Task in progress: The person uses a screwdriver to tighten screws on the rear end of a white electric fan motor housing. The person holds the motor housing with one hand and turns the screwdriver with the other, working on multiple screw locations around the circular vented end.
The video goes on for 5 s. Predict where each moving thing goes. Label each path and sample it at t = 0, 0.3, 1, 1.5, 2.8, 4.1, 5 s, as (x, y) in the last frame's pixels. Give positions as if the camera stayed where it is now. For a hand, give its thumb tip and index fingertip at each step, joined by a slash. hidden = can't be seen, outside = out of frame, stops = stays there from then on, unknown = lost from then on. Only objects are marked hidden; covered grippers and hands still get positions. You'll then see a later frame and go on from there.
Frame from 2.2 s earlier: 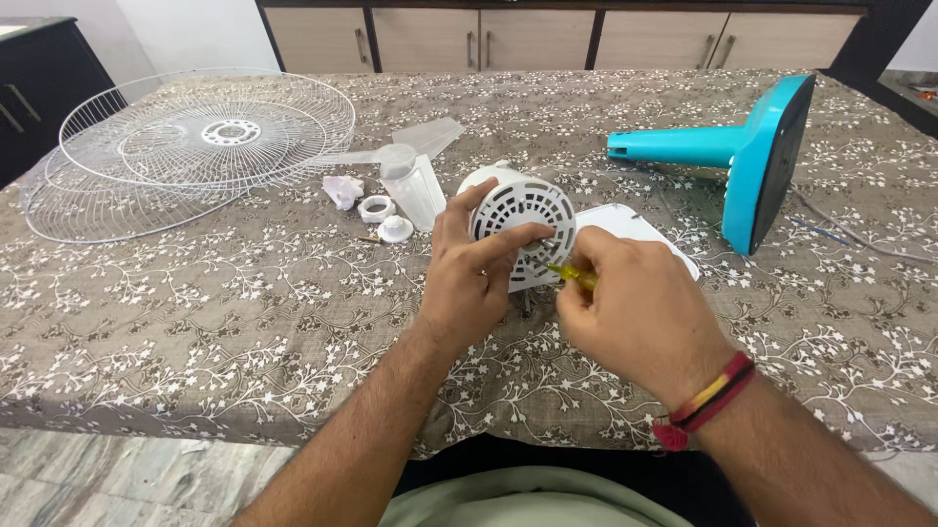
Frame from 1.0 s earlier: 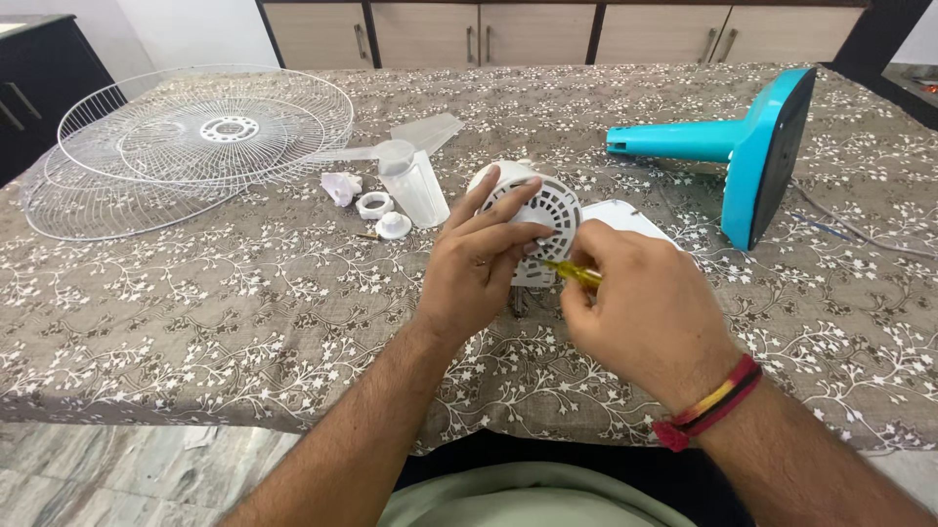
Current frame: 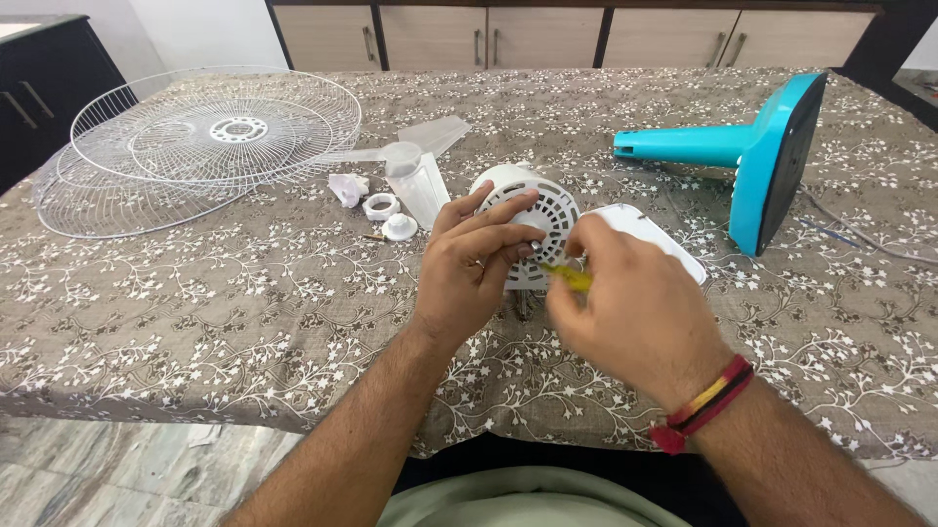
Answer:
yellow-handled screwdriver: (566, 274) (563, 274) (550, 268) (547, 270) (554, 270) (558, 284) (569, 273)
left hand: (523, 247)/(538, 233) (523, 244)/(537, 233) (520, 245)/(533, 234) (516, 243)/(526, 234) (518, 240)/(534, 229) (537, 244)/(549, 232) (501, 253)/(519, 248)
right hand: (561, 269)/(577, 255) (560, 282)/(576, 285) (556, 278)/(574, 277) (560, 257)/(573, 254) (564, 284)/(565, 283) (557, 291)/(570, 279) (540, 314)/(574, 278)

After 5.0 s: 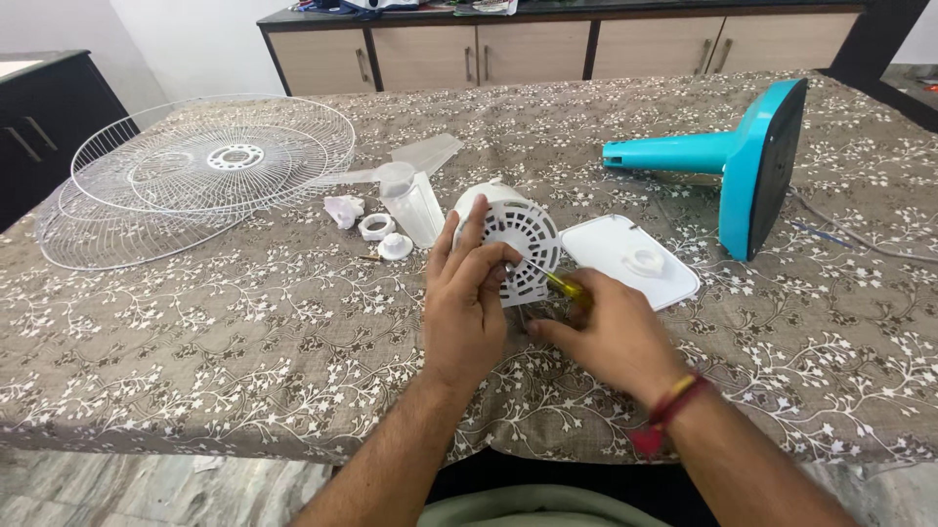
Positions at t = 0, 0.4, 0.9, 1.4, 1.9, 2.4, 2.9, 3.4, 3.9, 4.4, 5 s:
white fan motor housing: (507, 239) (482, 237) (486, 247) (485, 250) (482, 247) (484, 250) (485, 249) (472, 254) stops
yellow-handled screwdriver: (560, 284) (538, 261) (550, 274) (565, 270) (544, 315) (532, 321) (524, 322) (515, 314) (532, 323) (521, 311) (521, 308)
left hand: (491, 268)/(508, 262) (458, 270)/(477, 252) (458, 299)/(450, 279) (495, 278)/(476, 224) (496, 310)/(466, 231) (496, 313)/(468, 233) (493, 291)/(470, 237) (497, 316)/(445, 243) stops
right hand: (533, 326)/(566, 288) (520, 278)/(524, 268) (541, 281)/(536, 251) (556, 284)/(562, 274) (546, 329)/(546, 320) (546, 343)/(544, 329) (529, 337)/(538, 318) (520, 329)/(519, 328) (526, 326)/(532, 319) (527, 317)/(533, 316) (525, 316)/(518, 328)

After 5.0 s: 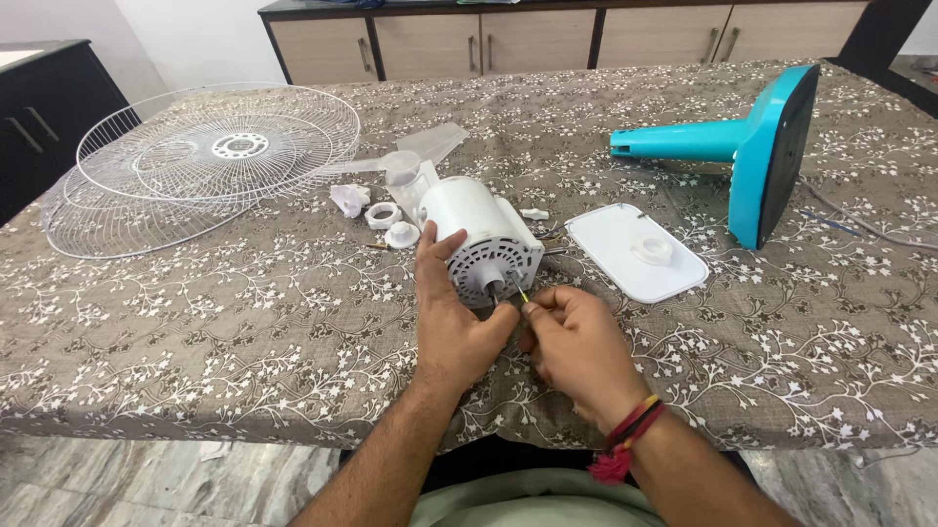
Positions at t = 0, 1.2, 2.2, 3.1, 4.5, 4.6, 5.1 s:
yellow-handled screwdriver: (526, 299) (544, 317) (528, 299) (520, 298) (523, 305) (519, 297) (516, 292)
right hand: (530, 307)/(523, 318) (534, 295)/(535, 300) (527, 310)/(524, 307) (524, 303)/(521, 302) (524, 299)/(525, 299) (520, 302)/(519, 300) (515, 295)/(509, 296)

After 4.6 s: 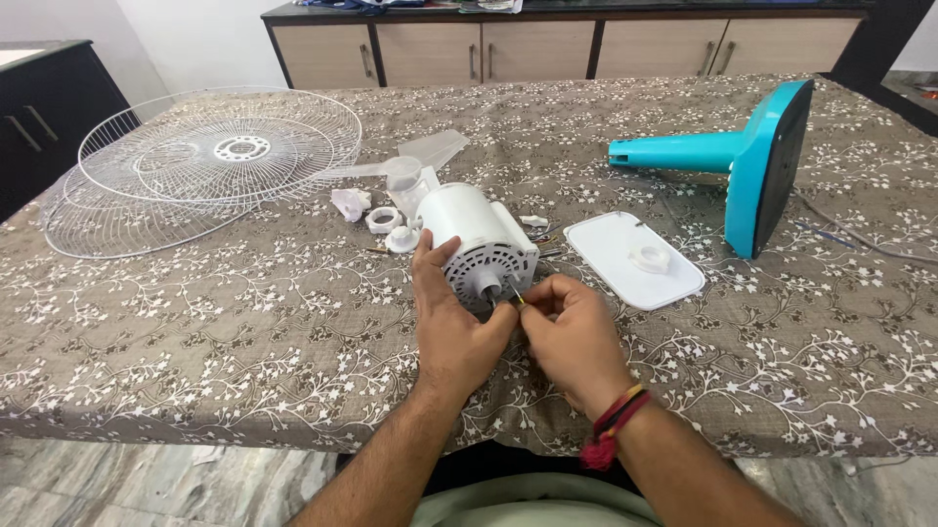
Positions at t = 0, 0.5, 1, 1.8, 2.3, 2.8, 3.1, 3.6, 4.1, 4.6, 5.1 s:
yellow-handled screwdriver: (520, 302) (517, 297) (524, 310) (555, 280) (563, 290) (573, 294) (647, 246) (663, 247) (617, 251) (632, 272) (630, 255)
white plastic lid with ring: (635, 259) (635, 259) (635, 259) (635, 259) (635, 259) (635, 259) (635, 259) (631, 254) (661, 259) stops
left hand: (499, 309)/(448, 242) (499, 306)/(449, 242) (498, 307)/(447, 240) (490, 293)/(452, 242) (470, 270)/(458, 237) (431, 265)/(413, 248) (444, 260)/(422, 240) (459, 261)/(426, 241) (457, 261)/(430, 249) (458, 265)/(429, 257) (456, 263)/(429, 259)
right hand: (522, 307)/(520, 305) (516, 300)/(511, 301) (527, 304)/(523, 300) (551, 291)/(548, 294) (555, 303)/(553, 292) (559, 302)/(553, 298) (608, 265)/(625, 240) (620, 293)/(657, 246) (608, 268)/(608, 252) (633, 288)/(618, 282) (621, 277)/(629, 260)

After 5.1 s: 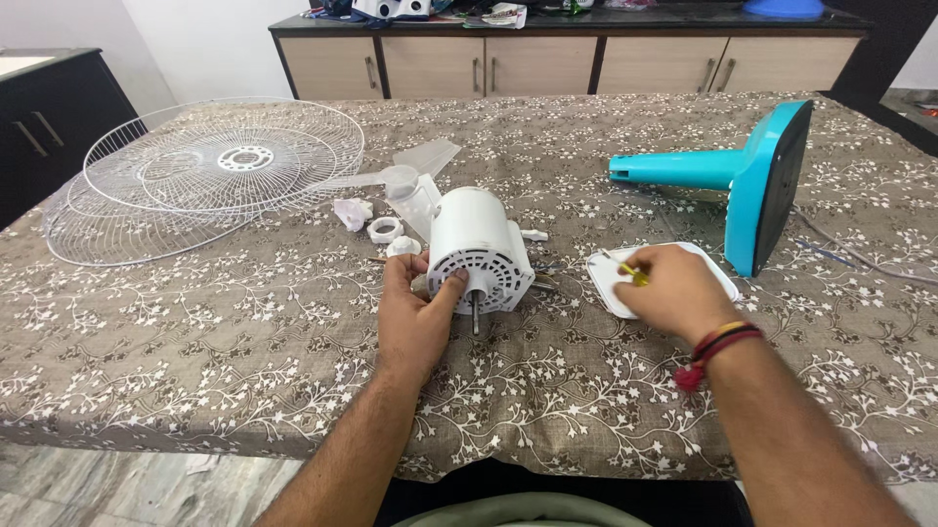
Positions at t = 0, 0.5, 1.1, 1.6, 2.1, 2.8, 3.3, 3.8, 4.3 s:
yellow-handled screwdriver: (630, 271) (639, 293) (576, 268) (583, 280) stops
small metal screw: (605, 255) (605, 255) hidden hidden hidden hidden hidden hidden (523, 298)
right hand: (621, 292)/(629, 274) (638, 316)/(641, 308) (580, 275)/(596, 248) (618, 275)/(609, 268) (615, 273)/(607, 265) (616, 276)/(607, 275) (664, 239)/(653, 236) (569, 252)/(567, 246) (534, 301)/(533, 293)

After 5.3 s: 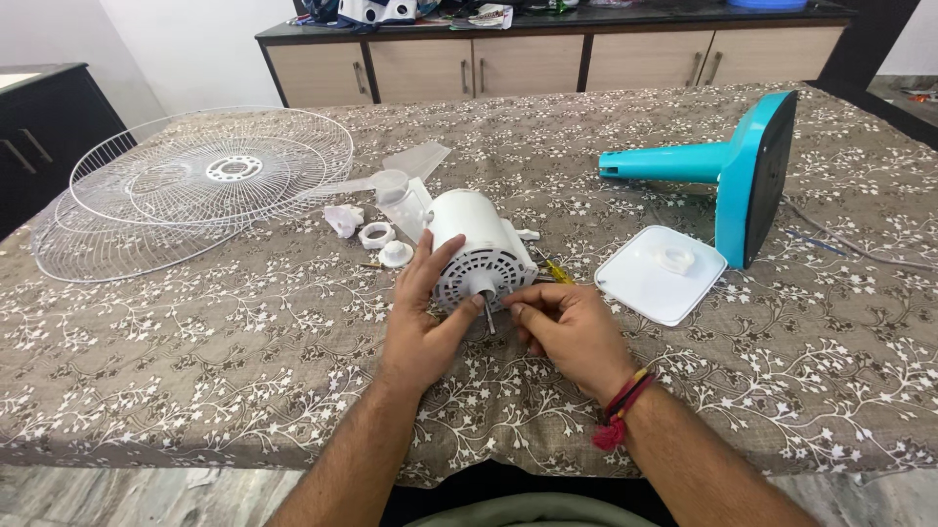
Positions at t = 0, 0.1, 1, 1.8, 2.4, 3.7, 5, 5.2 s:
white fan motor housing: (476, 250) (475, 251) (457, 253) (449, 249) (448, 250) (450, 248) (467, 246) (473, 249)
small metal screw: (501, 302) (505, 301) (500, 305) (462, 281) (453, 278) hidden (476, 286) hidden
left hand: (478, 302)/(461, 242) (476, 303)/(461, 241) (438, 267)/(431, 261) (429, 275)/(416, 268) (430, 273)/(417, 264) (434, 274)/(425, 265) (464, 288)/(468, 281) (443, 276)/(449, 269)
right hand: (518, 311)/(505, 305) (517, 307)/(505, 302) (510, 311)/(505, 310) (469, 286)/(469, 280) (458, 288)/(461, 279) (462, 285)/(473, 282) (482, 283)/(484, 283) (506, 272)/(506, 285)

